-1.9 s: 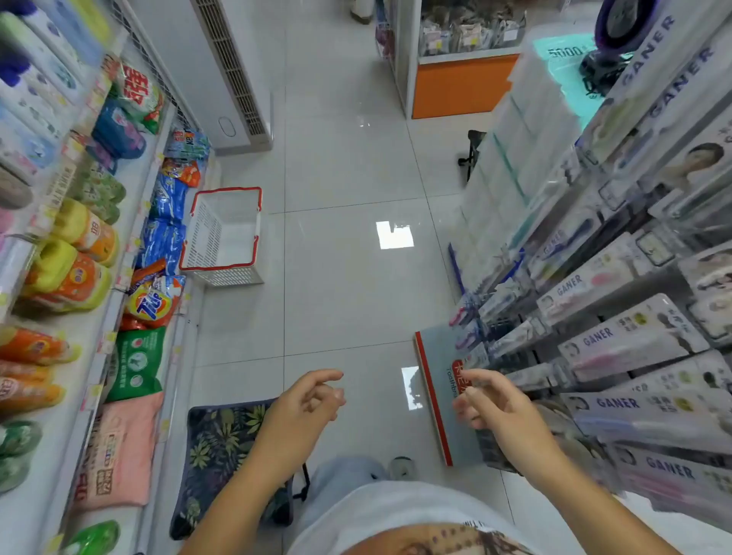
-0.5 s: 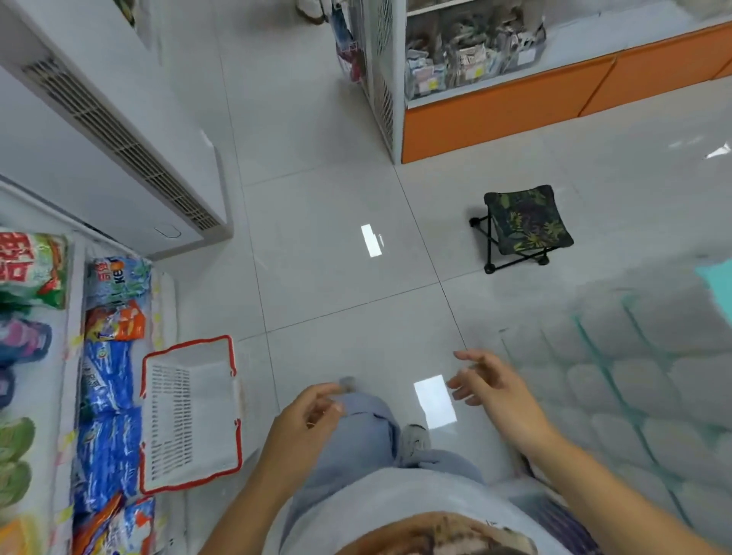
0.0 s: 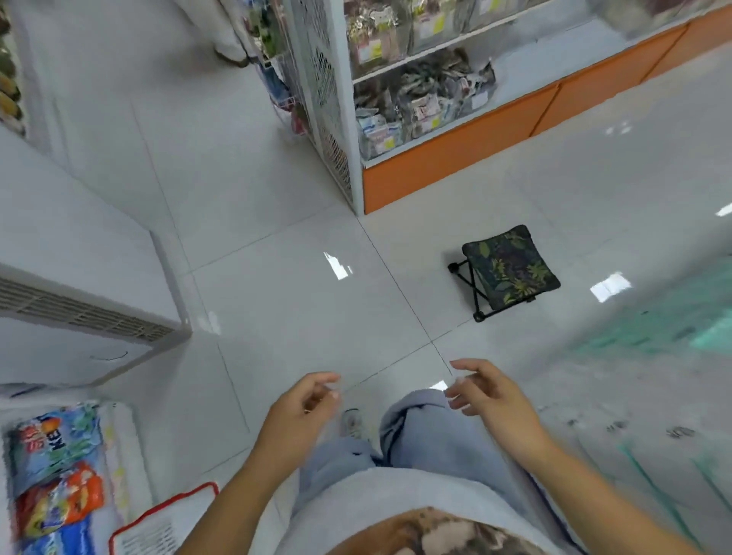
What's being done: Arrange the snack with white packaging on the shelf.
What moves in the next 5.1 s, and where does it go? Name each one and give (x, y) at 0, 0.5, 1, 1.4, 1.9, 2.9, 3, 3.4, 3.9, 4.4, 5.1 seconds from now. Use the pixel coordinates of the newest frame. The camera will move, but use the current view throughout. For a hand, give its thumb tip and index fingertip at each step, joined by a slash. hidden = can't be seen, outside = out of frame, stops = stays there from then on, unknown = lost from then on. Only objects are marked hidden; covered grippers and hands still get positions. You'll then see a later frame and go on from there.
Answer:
white and blue snack packet: hidden hidden hidden hidden hidden hidden hidden (368, 126) (364, 117) (364, 125) (425, 77)
white and blue snack packet: hidden hidden hidden hidden hidden hidden hidden hidden hidden (382, 104) (430, 104)
left hand: (335, 395)/(344, 382) (399, 199)/(406, 190) (402, 116)/(406, 111) (448, 34)/(454, 27) (482, 31)/(478, 34) (380, 134)/(376, 128) (381, 134)/(377, 127) (380, 132)/(374, 124) (374, 117)/(371, 113) (374, 123)/(370, 117) (408, 96)/(401, 86)
right hand: (459, 380)/(451, 366) (503, 221)/(495, 213) (484, 101)/(477, 96) (523, 59)/(515, 55) (541, 15)/(533, 13) (409, 111)/(400, 109) (406, 116)/(396, 114) (391, 128)/(394, 127) (378, 97)/(375, 99) (384, 99)/(386, 100) (431, 87)/(433, 61)

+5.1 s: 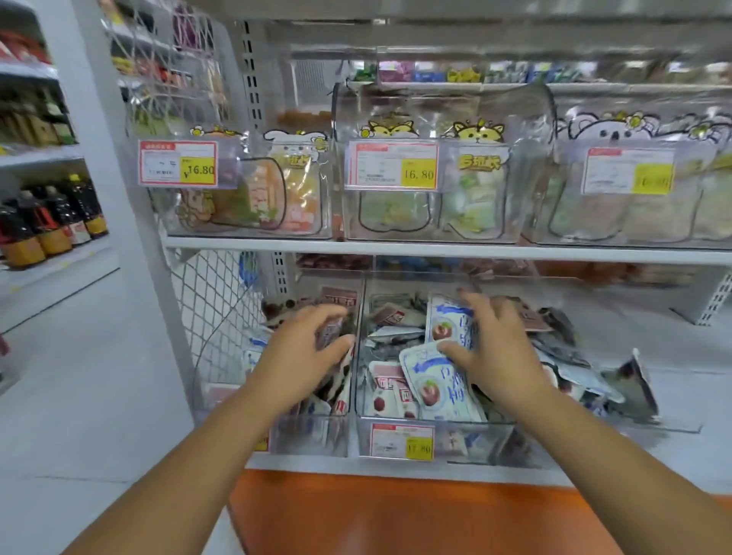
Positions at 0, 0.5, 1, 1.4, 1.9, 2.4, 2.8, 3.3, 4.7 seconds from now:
white and blue snack packet: (450, 324) (466, 344) stops
white and blue snack packet: hidden (253, 364) (265, 368) (267, 344) (169, 344) (187, 349) (282, 336) (423, 320) (391, 325)
white and blue snack packet: hidden (263, 337) (263, 337) (264, 343) (264, 353) (265, 363) (346, 317) (416, 338) (396, 345)
left hand: (354, 337)/(351, 309) (248, 404)/(261, 374) (242, 396)/(256, 390) (231, 374)/(224, 321) (165, 358)/(151, 348) (184, 360)/(173, 344) (276, 346)/(268, 325) (350, 333)/(346, 305) (261, 395)/(266, 346)
right hand: (441, 343)/(462, 292) (280, 356)/(269, 346) (266, 363)/(262, 345) (280, 322)/(266, 324) (269, 377)/(264, 358) (273, 331)/(274, 339) (363, 305)/(363, 317) (435, 311)/(457, 305) (291, 350)/(302, 354)

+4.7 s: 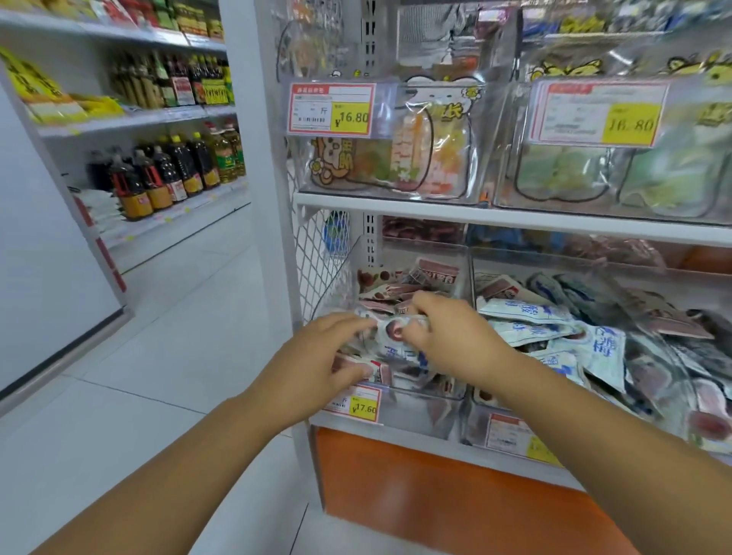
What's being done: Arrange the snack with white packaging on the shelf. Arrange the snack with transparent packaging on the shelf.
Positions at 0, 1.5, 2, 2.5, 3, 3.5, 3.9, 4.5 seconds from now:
white and blue snack packet: (397, 339) (567, 312) stops
transparent plum snack packet: hidden (408, 361) (396, 334) (541, 303) (620, 306) (707, 326) outside hidden
transparent plum snack packet: hidden hidden hidden (587, 347) outside hidden hidden hidden
left hand: (373, 365)/(379, 316) (378, 370)/(384, 336) (397, 371)/(394, 302) (561, 339)/(524, 296) (611, 301)/(611, 296) (692, 336)/(665, 303) (546, 330)/(547, 284) (396, 341)/(396, 303)
right hand: (404, 323)/(416, 329) (420, 393)/(388, 335) (416, 343)/(395, 307) (573, 332)/(581, 286) outside (712, 350)/outside outside (424, 301)/(407, 286)

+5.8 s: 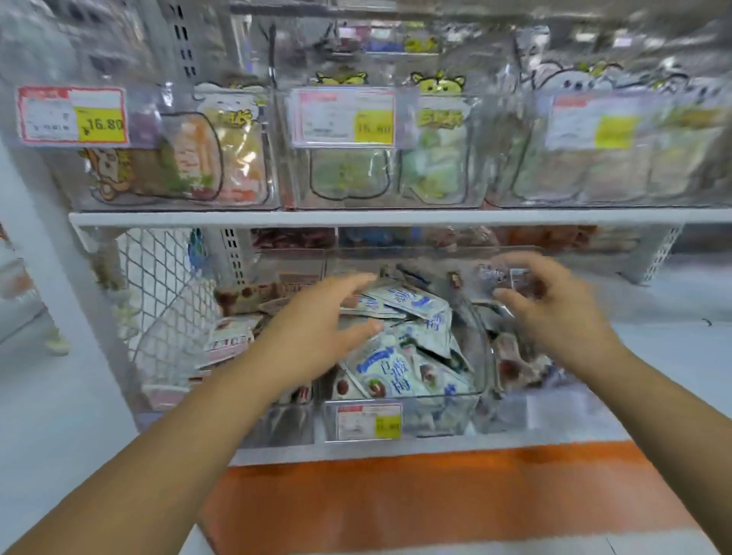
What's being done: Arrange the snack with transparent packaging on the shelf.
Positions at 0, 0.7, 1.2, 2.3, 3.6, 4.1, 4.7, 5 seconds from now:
white and blue snack packet: (383, 371) (364, 370) (364, 373) (366, 379) stops
transparent plum snack packet: (503, 284) (533, 316) stops
pink and white snack packet: hidden (404, 372) (405, 373) (353, 350) (213, 338) (213, 338) hidden hidden
pink and white snack packet: hidden hidden (344, 280) (344, 280) (346, 281) (348, 312) (221, 348) (221, 348)
left hand: (385, 323)/(381, 272) (361, 337)/(368, 329) (365, 347)/(374, 338) (319, 343)/(315, 300) (333, 349)/(322, 295) (348, 317)/(336, 264) (338, 329)/(327, 280) (334, 345)/(330, 295)
right hand: (494, 290)/(487, 263) (411, 355)/(392, 340) (397, 361)/(395, 354) (370, 351)/(369, 334) (352, 276)/(358, 267) (373, 282)/(364, 269) (359, 346)/(344, 295) (361, 311)/(363, 273)

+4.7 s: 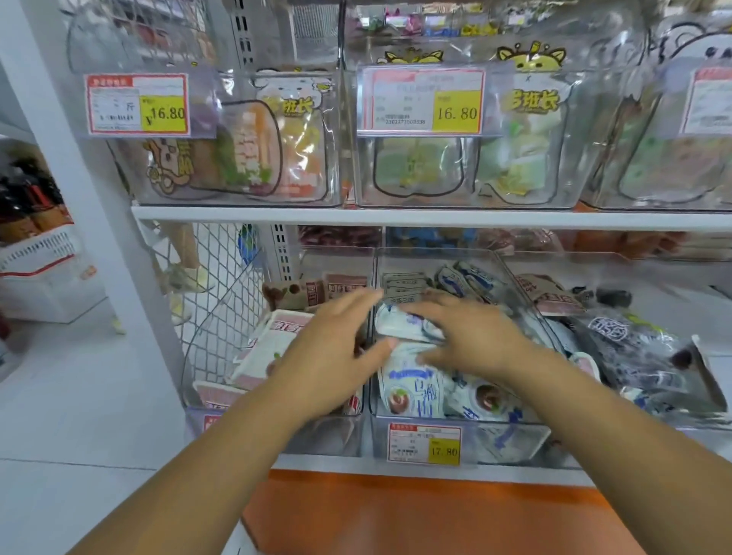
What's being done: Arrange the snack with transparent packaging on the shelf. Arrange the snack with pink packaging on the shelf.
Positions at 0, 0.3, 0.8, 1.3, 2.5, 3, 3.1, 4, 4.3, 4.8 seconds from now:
transparent plum snack packet: hidden (413, 345) (415, 344) (448, 329) (606, 327) stops
transparent plum snack packet: hidden hidden hidden hidden (413, 350) (419, 345) (422, 349) (465, 330) (469, 330) (487, 308)
left hand: (394, 338)/(382, 283) (389, 356)/(384, 299) (389, 361)/(382, 301) (458, 363)/(450, 282) (398, 369)/(390, 300) (395, 367)/(389, 300) (401, 367)/(392, 300) (433, 297)/(436, 282) (481, 357)/(447, 277) (471, 326)/(451, 279)
right hand: (412, 356)/(397, 299) (413, 317)/(417, 276) (453, 348)/(429, 319) (478, 319)/(460, 307) (437, 357)/(412, 331) (441, 355)/(415, 326) (451, 364)/(417, 331) (492, 323)/(491, 284) (496, 317)/(507, 301) (498, 339)/(524, 317)

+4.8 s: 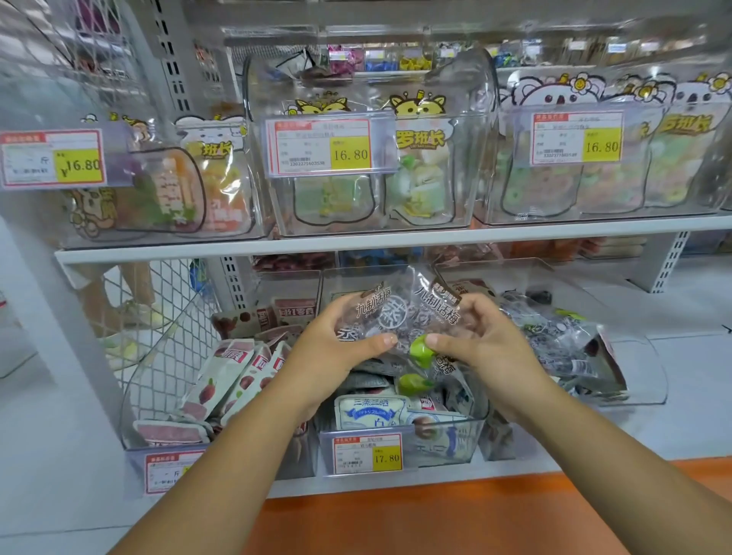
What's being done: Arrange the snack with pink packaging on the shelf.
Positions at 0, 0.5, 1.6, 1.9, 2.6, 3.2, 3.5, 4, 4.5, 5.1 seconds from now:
transparent plum snack packet: (412, 318) (444, 298) (493, 315) hidden hidden hidden hidden hidden hidden hidden
transparent plum snack packet: (400, 364) (397, 346) (424, 318) (490, 309) (527, 318) (541, 303) (477, 297) (477, 297) hidden hidden
left hand: (397, 336)/(376, 295) (395, 323)/(364, 288) (427, 323)/(387, 298) (461, 320)/(444, 300) (468, 332)/(463, 313) (438, 363)/(439, 323) (358, 356)/(355, 320) (335, 386)/(328, 318) stops
right hand: (426, 345)/(446, 323) (452, 321)/(476, 305) (507, 294)/(513, 276) (475, 352)/(490, 273) (518, 341)/(514, 283) (538, 308)/(546, 291) (494, 289)/(501, 285) (407, 325)/(385, 305) (454, 347)/(413, 357) (433, 350)/(430, 357)

